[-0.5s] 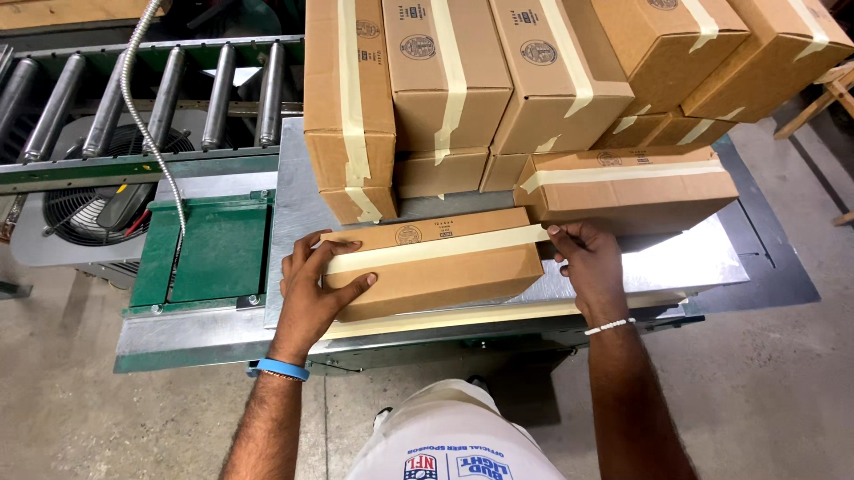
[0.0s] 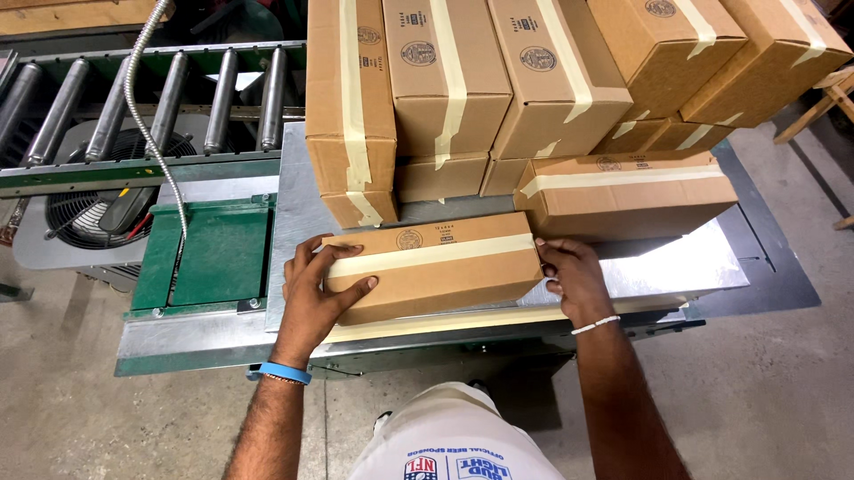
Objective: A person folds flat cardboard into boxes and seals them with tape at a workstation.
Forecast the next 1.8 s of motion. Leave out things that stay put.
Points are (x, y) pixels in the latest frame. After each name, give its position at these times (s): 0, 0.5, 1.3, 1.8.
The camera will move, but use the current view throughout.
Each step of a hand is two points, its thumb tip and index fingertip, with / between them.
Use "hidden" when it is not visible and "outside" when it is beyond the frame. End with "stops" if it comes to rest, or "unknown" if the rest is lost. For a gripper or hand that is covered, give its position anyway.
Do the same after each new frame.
strip of cream masking tape: (432, 253) (431, 255) (414, 255) (423, 257)
left hand: (375, 283)/(359, 252) (376, 284)/(359, 251) (522, 319)/(479, 247) (372, 289)/(340, 249)
right hand: (536, 245)/(534, 248) (545, 253)/(545, 269) (489, 274)/(500, 234) (486, 273)/(501, 234)

